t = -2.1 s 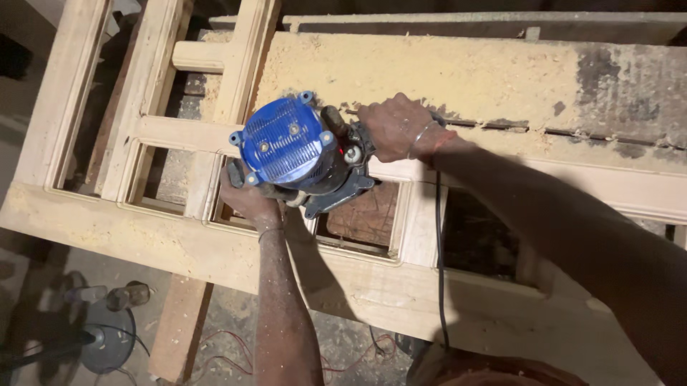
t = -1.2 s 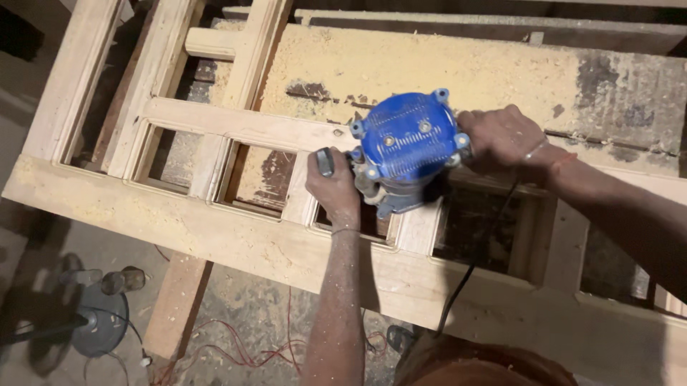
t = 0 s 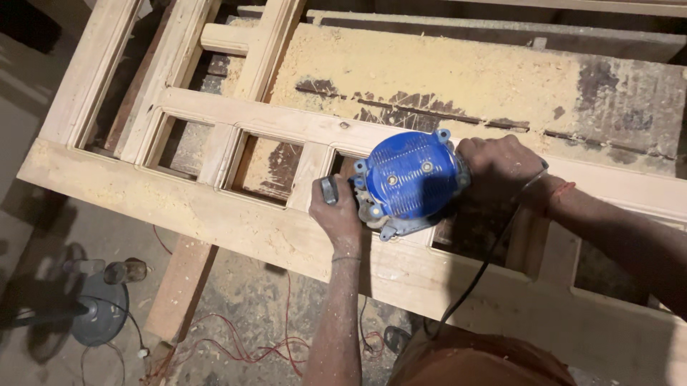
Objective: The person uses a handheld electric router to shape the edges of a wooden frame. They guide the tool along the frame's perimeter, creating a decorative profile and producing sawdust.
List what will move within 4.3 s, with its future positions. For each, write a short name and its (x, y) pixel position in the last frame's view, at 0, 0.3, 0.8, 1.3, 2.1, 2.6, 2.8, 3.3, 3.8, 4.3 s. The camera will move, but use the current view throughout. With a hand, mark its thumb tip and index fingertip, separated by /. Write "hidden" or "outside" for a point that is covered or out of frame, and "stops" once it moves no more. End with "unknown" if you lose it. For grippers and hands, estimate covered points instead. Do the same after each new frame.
blue electric router: (408, 182) (402, 200) (394, 231) (392, 244) (344, 227) (326, 225) (320, 223) (290, 208) (293, 204) (301, 161)
left hand: (338, 174)/(339, 185) (333, 194)/(335, 204) (326, 221)/(327, 227) (324, 226)/(325, 232) (287, 218)/(286, 220) (276, 222)/(267, 221) (274, 227)/(261, 225) (251, 212)/(232, 213) (248, 208)/(232, 212) (248, 164)/(255, 172)
right hand: (452, 182)/(471, 162) (440, 190)/(469, 178) (445, 229)/(452, 200) (447, 229)/(460, 216) (422, 176)/(414, 178) (402, 192)/(406, 172) (395, 187)/(397, 173) (363, 172)/(360, 162) (364, 168)/(362, 159) (368, 143)/(363, 121)

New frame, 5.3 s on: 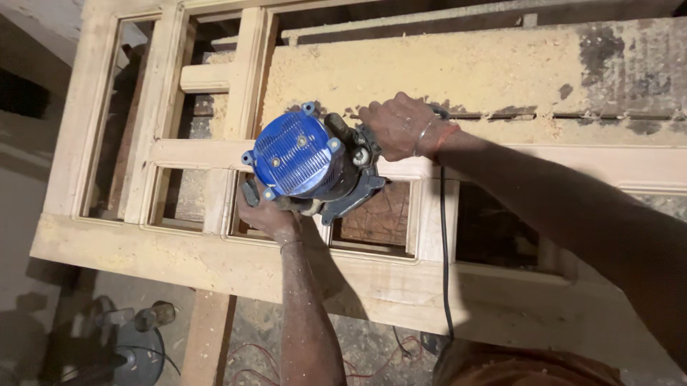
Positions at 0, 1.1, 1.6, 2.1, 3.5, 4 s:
blue electric router: (309, 163) (399, 222) (548, 204) (525, 153) (539, 138) (548, 129)
left hand: (257, 176)/(261, 184) (329, 236)/(333, 245) (451, 210)/(445, 220) (466, 158)/(459, 171) (463, 161)/(460, 175) (473, 153)/(466, 161)
right hand: (384, 131)/(377, 120) (501, 187)/(478, 151) (665, 194)/(662, 151) (614, 122)/(600, 99) (618, 115)/(596, 81) (629, 107)/(626, 82)

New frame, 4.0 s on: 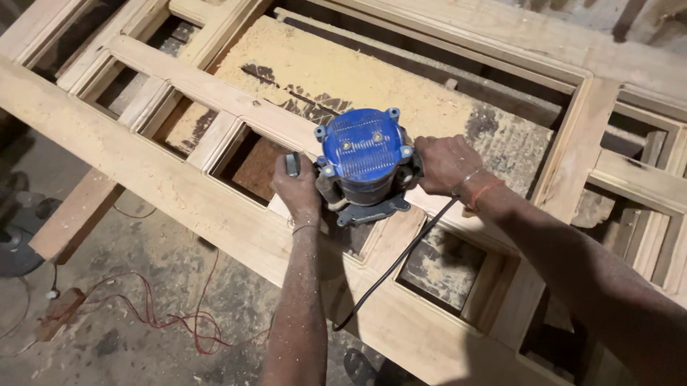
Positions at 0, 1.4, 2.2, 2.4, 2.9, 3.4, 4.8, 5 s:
blue electric router: (363, 162) (383, 158) (399, 161) (403, 163) (414, 166) (421, 164) (390, 163) (397, 167)
left hand: (304, 154)/(301, 160) (315, 148)/(311, 154) (325, 150)/(321, 156) (330, 153)/(324, 158) (339, 154)/(333, 158) (345, 155)/(338, 158) (323, 154)/(320, 161) (330, 157)/(327, 165)
right hand: (418, 170)/(425, 154) (425, 171)/(430, 151) (433, 182)/(454, 165) (440, 187)/(464, 171) (446, 188)/(472, 171) (453, 191)/(478, 174) (443, 179)/(446, 155) (452, 183)/(455, 157)

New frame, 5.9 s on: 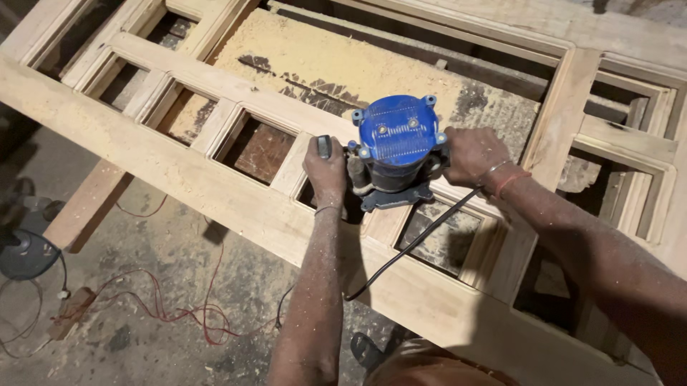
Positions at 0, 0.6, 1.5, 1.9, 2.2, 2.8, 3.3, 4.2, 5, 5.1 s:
blue electric router: (396, 149) (389, 160) (382, 175) (377, 182) (375, 188) (369, 198) (363, 208) (352, 220) (349, 225) (349, 226)
left hand: (335, 137)/(331, 144) (329, 148)/(326, 157) (320, 163)/(319, 172) (315, 170)/(313, 180) (314, 176)/(312, 186) (308, 186)/(308, 198) (304, 193)/(304, 203) (297, 200)/(298, 210) stops
right hand: (444, 163)/(457, 146) (444, 170)/(450, 153) (433, 185)/(445, 171) (444, 190)/(443, 174) (434, 194)/(441, 180) (436, 206)/(435, 188) (432, 213)/(433, 199) (418, 230)/(425, 206) (418, 235)/(423, 213) (422, 231)/(425, 214)

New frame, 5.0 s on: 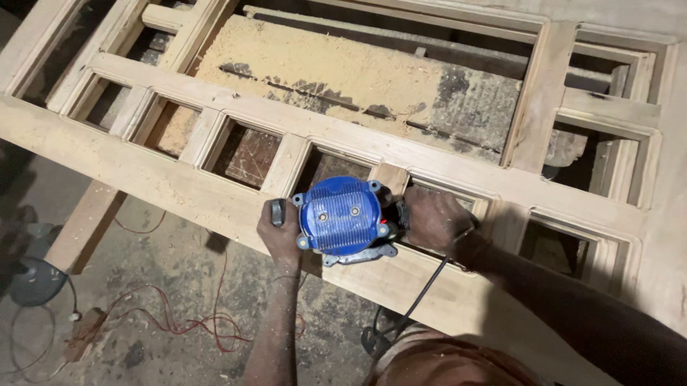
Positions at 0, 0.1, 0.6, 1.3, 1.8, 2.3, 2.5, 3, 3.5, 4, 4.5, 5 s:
blue electric router: (341, 220) (341, 220) (361, 176) (365, 179) (360, 206) (355, 219) (356, 219) (350, 221) (339, 221) (328, 219) (317, 216) (309, 216)
left hand: (289, 201)/(289, 209) (288, 201)/(289, 209) (304, 164)/(305, 170) (303, 165)/(304, 175) (295, 192)/(296, 205) (289, 206)/(290, 216) (289, 205)/(290, 214) (284, 207)/(285, 212) (276, 208)/(276, 211) (267, 207)/(270, 209) (260, 206)/(263, 210) (253, 206)/(258, 214)
right hand: (410, 222)/(413, 201) (414, 218)/(416, 201) (419, 181)/(431, 169) (418, 183)/(429, 168) (413, 206)/(420, 187) (394, 227)/(406, 202) (397, 225)/(406, 202) (398, 207)/(402, 198) (387, 206)/(395, 194) (379, 201)/(389, 191) (379, 196)/(383, 189) (385, 198)/(377, 182)

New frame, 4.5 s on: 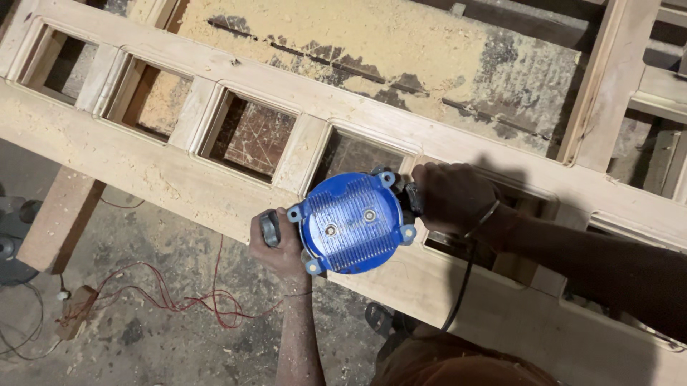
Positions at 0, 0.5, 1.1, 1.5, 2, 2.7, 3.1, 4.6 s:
blue electric router: (349, 222) (337, 220) (327, 218) (319, 218) (308, 214) (292, 208) (282, 204) (283, 194)
left hand: (279, 210)/(283, 214) (271, 209)/(276, 216) (262, 214)/(266, 219) (255, 219)/(255, 220) (248, 214)/(249, 215) (232, 205)/(233, 208) (225, 201)/(226, 203) (222, 194)/(224, 199)
right hand: (424, 197)/(429, 189) (427, 197)/(418, 177) (411, 192)/(401, 163) (403, 181)/(403, 164) (393, 176)/(389, 158) (383, 179)/(376, 158) (375, 173)/(368, 153) (368, 173)/(350, 145)

